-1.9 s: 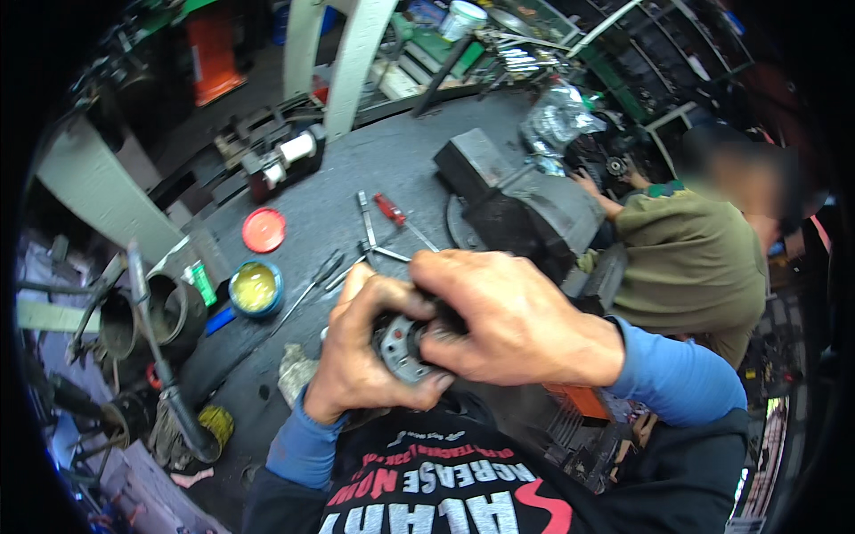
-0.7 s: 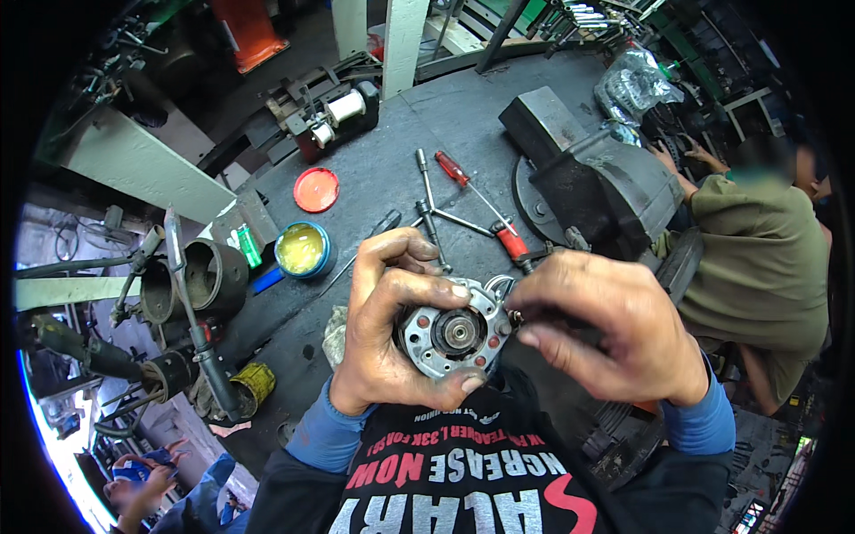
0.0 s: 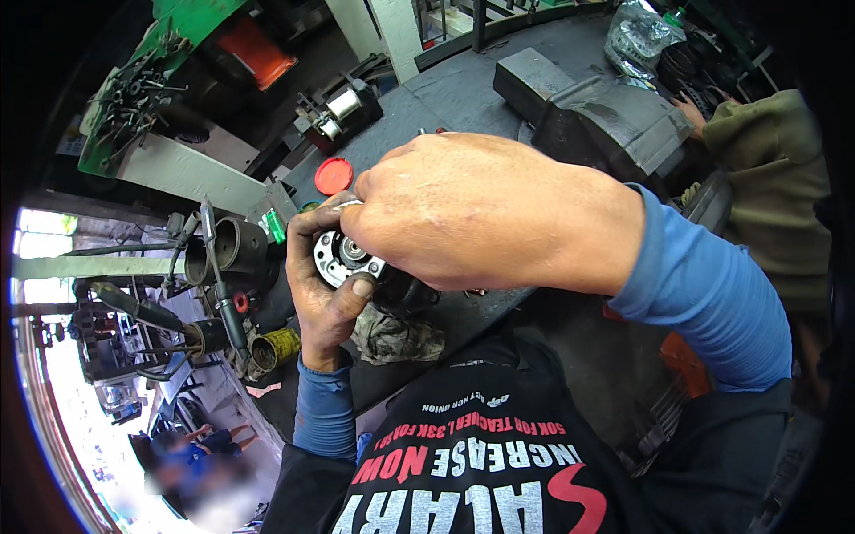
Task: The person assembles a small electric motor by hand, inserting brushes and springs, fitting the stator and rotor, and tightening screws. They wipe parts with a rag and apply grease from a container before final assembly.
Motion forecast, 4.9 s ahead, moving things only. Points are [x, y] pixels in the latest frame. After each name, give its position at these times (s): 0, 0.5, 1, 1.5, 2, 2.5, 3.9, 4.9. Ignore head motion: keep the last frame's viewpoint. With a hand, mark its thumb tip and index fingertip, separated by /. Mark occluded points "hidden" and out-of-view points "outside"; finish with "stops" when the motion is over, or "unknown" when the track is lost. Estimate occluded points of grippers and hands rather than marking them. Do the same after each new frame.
starter motor with perforated brush plate: [367, 260] [365, 258] [365, 260] [364, 257] [362, 259] [364, 258] [370, 256] [384, 255]
left hand: [370, 282]/[334, 212] [372, 273]/[337, 207] [375, 274]/[339, 207] [391, 272]/[350, 187] [390, 269]/[343, 186] [390, 270]/[345, 189] [319, 235]/[357, 202] [296, 234]/[330, 197]
right hand: [406, 245]/[400, 226] [411, 237]/[389, 221] [373, 234]/[407, 215] [395, 244]/[386, 212] [387, 238]/[395, 217] [365, 233]/[370, 203] [412, 258]/[381, 206] [477, 276]/[440, 177]

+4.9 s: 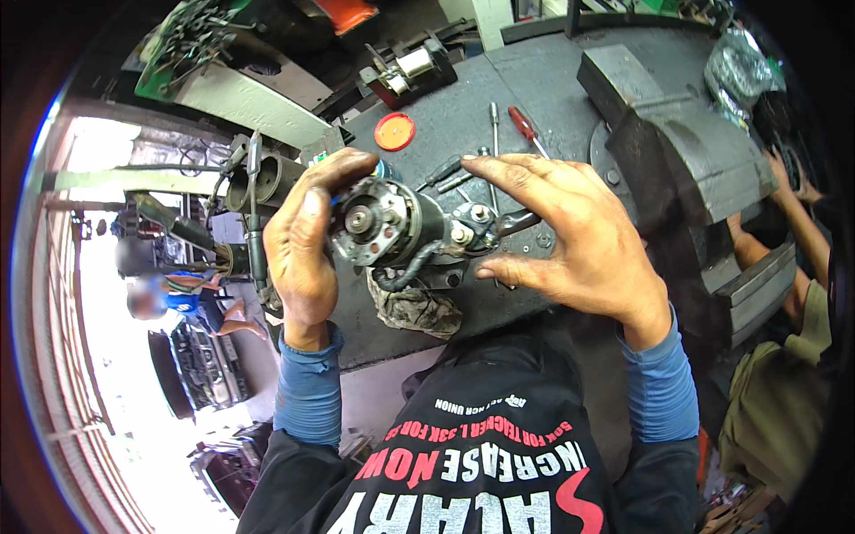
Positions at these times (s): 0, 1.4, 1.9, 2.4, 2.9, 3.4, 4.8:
starter motor with perforated brush plate: [398, 230] [386, 234] [381, 237] [377, 237] [419, 229] [433, 224] [384, 221]
long thin metal rod: hidden [565, 281] [618, 256] [518, 218] [460, 202] [440, 220] [406, 197]
left hand: [308, 192]/[358, 158] [418, 317]/[316, 183] [410, 272]/[386, 166] [426, 281]/[381, 169] [459, 282]/[412, 176] [451, 283]/[416, 184] [435, 300]/[394, 137]
right hand: [493, 275]/[477, 160] [585, 298]/[585, 256] [623, 296]/[635, 249] [526, 249]/[534, 209] [470, 215]/[457, 185] [445, 222]/[453, 198] [416, 222]/[409, 196]

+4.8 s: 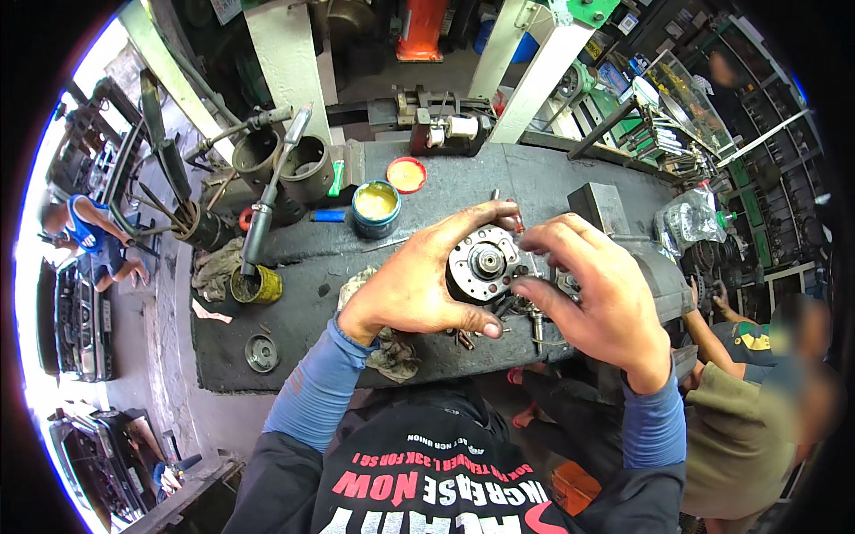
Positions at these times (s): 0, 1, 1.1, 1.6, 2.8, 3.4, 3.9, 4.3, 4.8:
starter motor with perforated brush plate: [481, 267] [470, 269] [471, 265] [471, 264] [471, 285] [470, 279] stops
round metal end cap: [261, 354] [261, 354] [261, 354] [261, 354] [261, 354] [261, 354] [261, 354] [263, 353] [288, 342]
long thin metal rod: [526, 260] [512, 276] [518, 271] [540, 261] hidden hidden hidden hidden hidden
left hand: [493, 342]/[511, 206] [493, 336]/[504, 233] [493, 330]/[503, 227] [489, 338]/[500, 212] [490, 339]/[477, 223] [489, 298]/[470, 228] [459, 303]/[420, 202] [284, 363]/[247, 338] [303, 353]/[269, 315]
right hand: [524, 280]/[533, 261] [529, 286]/[519, 263] [529, 292]/[517, 259] [556, 265]/[563, 233] [510, 318]/[493, 224] [506, 301]/[493, 225] [602, 268]/[623, 186] [537, 394]/[534, 351] [508, 313]/[510, 305]

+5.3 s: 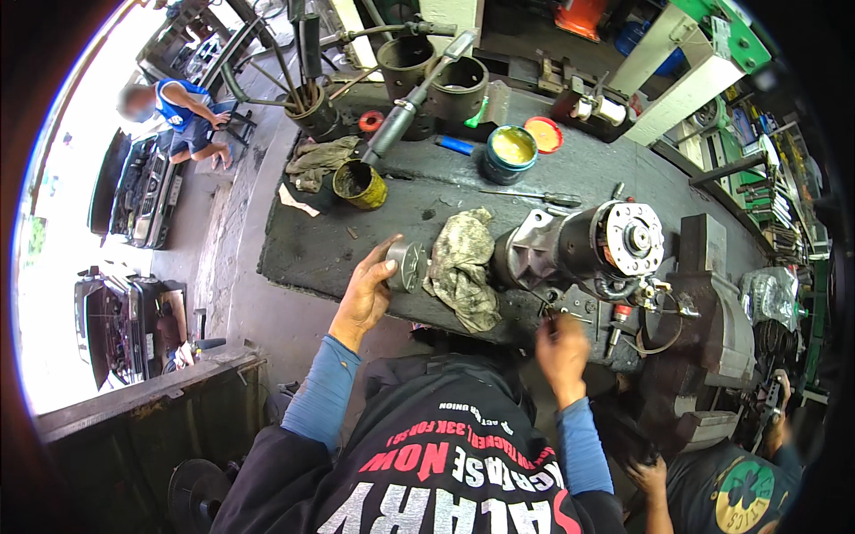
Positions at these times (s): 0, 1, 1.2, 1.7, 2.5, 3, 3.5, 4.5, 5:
round metal end cap: [407, 266] [402, 236] [400, 237] [395, 231] hidden hidden [410, 237] [467, 251] [509, 241]
dirty off-white rag: [462, 267] [456, 250] [439, 225] [432, 234] [462, 242] [430, 242] [403, 232] [446, 218] [423, 239]
left hand: [394, 263]/[401, 237] [388, 206]/[405, 210] [381, 202]/[417, 210] [389, 203]/[416, 204] [440, 199]/[459, 208] [424, 219]/[442, 218] [395, 195]/[419, 207] [431, 265]/[446, 240] [417, 220]/[442, 226]
right hand: [547, 321]/[553, 308] [418, 196]/[429, 209] [446, 191]/[451, 204] [417, 214]/[442, 199] [481, 201]/[469, 189] [447, 196]/[452, 180] [396, 271]/[431, 203] [468, 262]/[467, 214] [560, 257]/[508, 213]

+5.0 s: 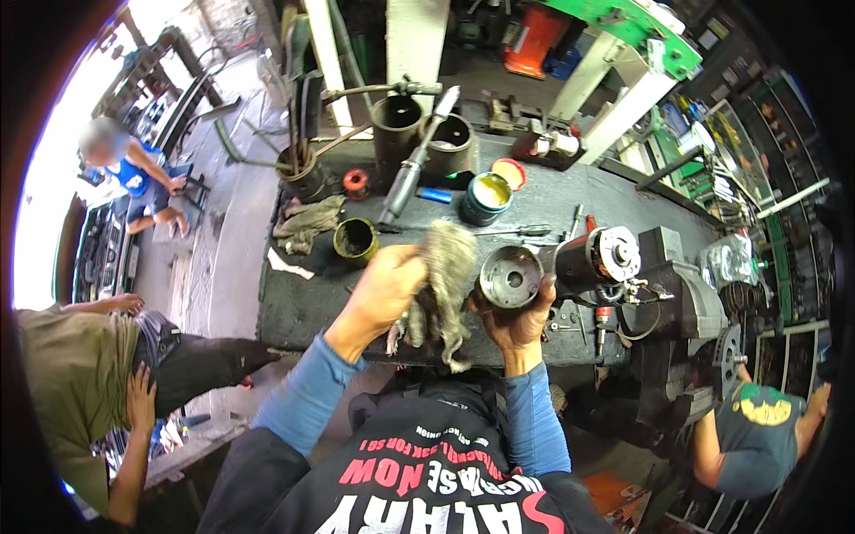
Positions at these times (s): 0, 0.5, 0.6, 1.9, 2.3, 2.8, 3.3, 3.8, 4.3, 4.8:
round metal end cap: [510, 276] [490, 293] [492, 296] [532, 295] [503, 292] [494, 289] [499, 325] [496, 312] [409, 315] [330, 316]
dirty off-white rag: [444, 287] [447, 269] [460, 271] [485, 311] [461, 289] [476, 328] [475, 340] [479, 319] [425, 311] [340, 341]
left hand: [437, 272]/[455, 273] [470, 325]/[475, 317] [471, 324]/[480, 320] [467, 300]/[479, 296] [472, 329]/[469, 317] [470, 328]/[476, 318] [467, 333]/[477, 321] [480, 290]/[475, 281] [423, 282]/[420, 278] [289, 285]/[298, 279]
right hand: [554, 281]/[501, 253] [480, 322]/[483, 263] [472, 333]/[488, 264] [544, 301]/[509, 269] [503, 305]/[496, 264] [488, 309]/[493, 257] [489, 350]/[515, 293] [480, 376]/[501, 325] [447, 276]/[458, 288] [364, 341]/[358, 273]

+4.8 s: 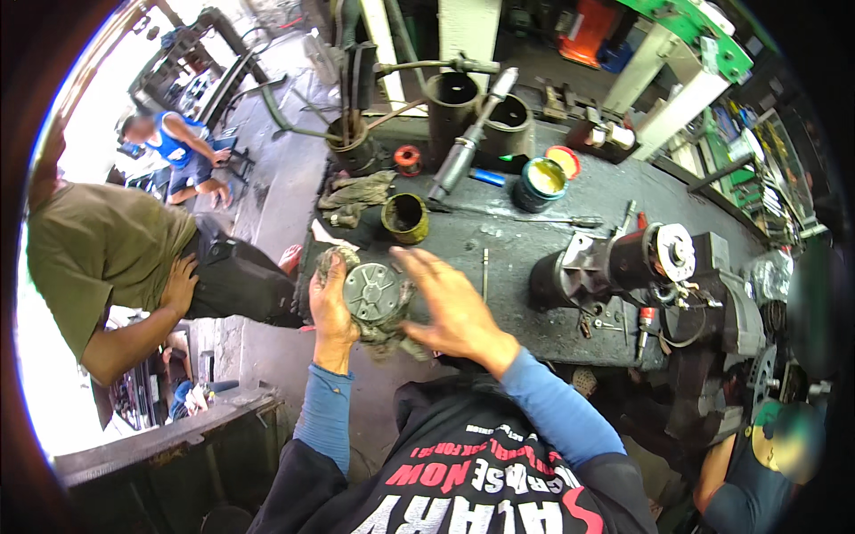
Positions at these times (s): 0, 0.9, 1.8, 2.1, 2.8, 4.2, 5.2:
round metal end cap: [371, 291] [521, 341] [578, 248] [505, 270] [510, 291] stops
dirty off-white rag: [379, 318] [401, 287] stops
long thin metal rod: [624, 324] [624, 324] [624, 324] [645, 318] [601, 369] [610, 356] [615, 355]
left hand: [331, 257]/[341, 252] [521, 374]/[523, 315] [586, 272]/[548, 197] [510, 294]/[497, 245] [597, 369]/[594, 357] [595, 353]/[589, 346] [619, 362]/[612, 351]
right hand: [405, 320]/[405, 249] [521, 373]/[524, 323] [628, 288]/[634, 279] [661, 299]/[664, 285] [611, 370]/[621, 362] [637, 365]/[637, 354] [624, 351]/[624, 349]

